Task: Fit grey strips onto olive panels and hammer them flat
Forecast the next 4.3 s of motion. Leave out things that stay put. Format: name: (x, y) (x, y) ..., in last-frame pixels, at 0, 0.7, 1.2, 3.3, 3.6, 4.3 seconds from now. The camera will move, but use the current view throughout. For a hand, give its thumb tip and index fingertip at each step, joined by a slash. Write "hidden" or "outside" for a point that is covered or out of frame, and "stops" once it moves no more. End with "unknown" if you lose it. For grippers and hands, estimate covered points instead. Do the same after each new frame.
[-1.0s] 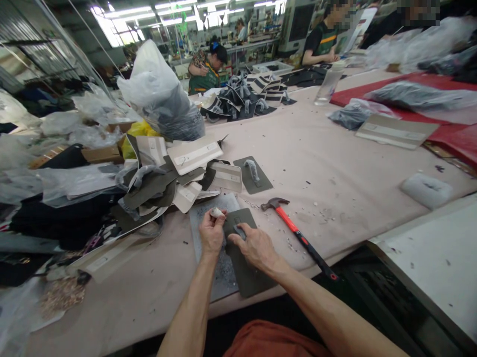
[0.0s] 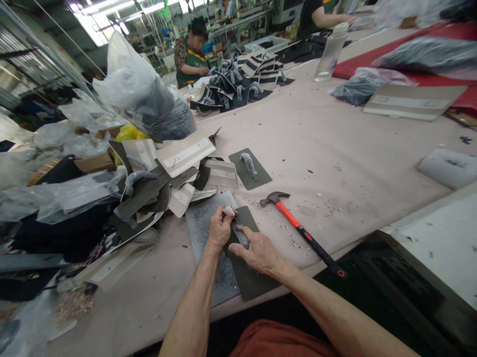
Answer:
olive panel with wrapped grey handle strip: (250, 253) (251, 254) (251, 254) outside hidden hidden
claw hammer with red and black handle: (301, 229) (301, 243) (286, 185) (296, 223) stops
small white cylindrical punch: (228, 210) (232, 214) (232, 213) (195, 235) (201, 225) (200, 227)
left hand: (233, 212)/(234, 210) (236, 219)/(237, 213) (236, 220)/(238, 216) (204, 235)/(203, 235) (206, 226)/(207, 227) (205, 225)/(207, 228)
right hand: (231, 246)/(236, 228) (286, 223)/(289, 232) (275, 198)/(279, 205) outside (212, 208)/(210, 203) (254, 156)/(256, 143)

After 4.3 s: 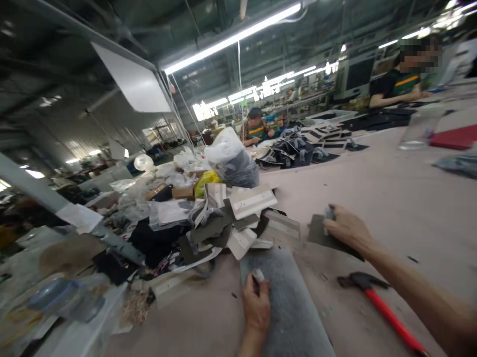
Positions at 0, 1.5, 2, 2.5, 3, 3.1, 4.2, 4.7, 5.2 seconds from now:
olive panel with wrapped grey handle strip: (329, 232) (314, 340) (318, 349) (318, 349) (318, 349) (318, 349) (319, 351) (319, 355) (320, 342)
claw hammer with red and black handle: (388, 315) (388, 315) (415, 340) (378, 297) (350, 309) (354, 308) (422, 355) stops
small white cylindrical punch: (258, 276) (283, 270) (292, 277) (292, 276) (293, 283) (292, 285) (271, 259) (271, 260) (284, 272)
left hand: (265, 275)/(263, 280) (290, 275)/(290, 273) (294, 283)/(296, 276) (295, 285)/(298, 280) (295, 286)/(299, 282) (295, 286)/(299, 281) (285, 264)/(278, 263) (282, 267)/(275, 260) (292, 275)/(288, 270)
right hand: (325, 217)/(327, 205) (295, 329)/(296, 304) (398, 334)/(401, 328) (360, 295)/(365, 308) (340, 303)/(355, 317) (343, 304)/(356, 317) (314, 349)/(305, 335) (305, 311)/(307, 301) (298, 316)/(301, 309)

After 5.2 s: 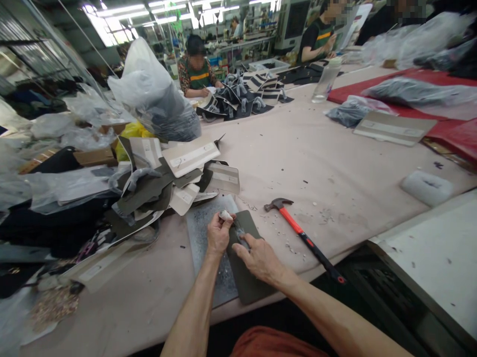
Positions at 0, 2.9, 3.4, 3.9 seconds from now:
olive panel with wrapped grey handle strip: (250, 256) hidden (396, 178) (396, 178)
flat black oblong piece: hidden (432, 125) (364, 152) (353, 164)
right hand: (236, 244)/(239, 239) (473, 127)/(456, 132) (370, 165)/(361, 172) (355, 179)/(350, 185)

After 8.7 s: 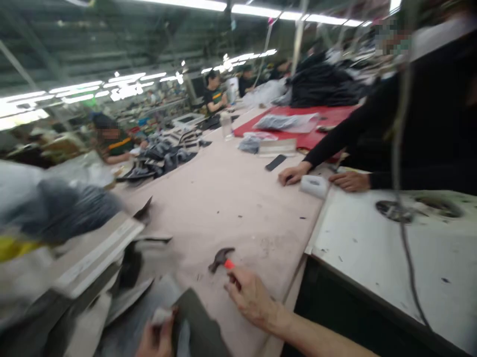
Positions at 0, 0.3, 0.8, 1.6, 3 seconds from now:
olive panel with wrapped grey handle strip: (195, 327) (195, 327) (195, 327) (195, 327) outside
claw hammer with red and black handle: (242, 280) (242, 285) (253, 308) (193, 301) (241, 303)
small white cylindrical punch: (161, 316) (159, 322) (163, 322) (168, 324) (158, 328)
left hand: (173, 314)/(171, 316) (167, 322)/(169, 318) (170, 324)/(169, 320) (172, 330)/(174, 322) (169, 338)/(173, 327)
right hand: (232, 286)/(230, 281) (228, 311)/(226, 294) (238, 308)/(242, 304) (178, 327)/(195, 327) outside

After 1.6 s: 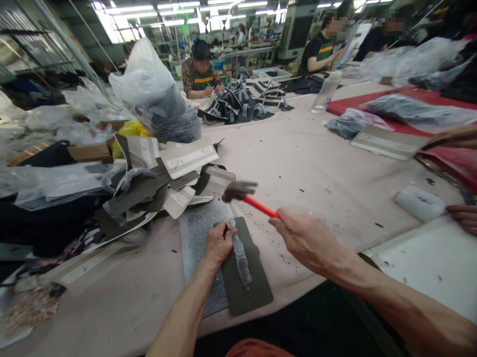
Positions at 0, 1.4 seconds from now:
claw hammer with red and black handle: (276, 216) (301, 243)
right hand: (272, 222)/(279, 230) (243, 258)/(230, 250)

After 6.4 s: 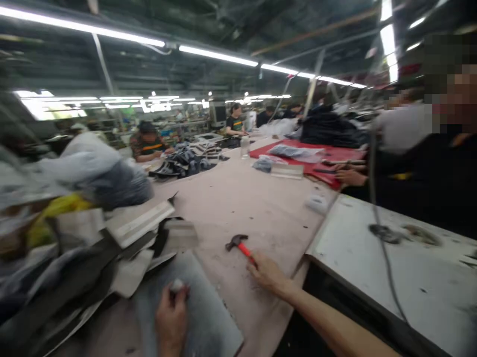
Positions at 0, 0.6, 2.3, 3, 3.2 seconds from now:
right hand: (251, 269)/(250, 265) (198, 243)/(200, 235) (246, 293)/(239, 282) (213, 243)/(214, 234) (189, 237)/(189, 238)

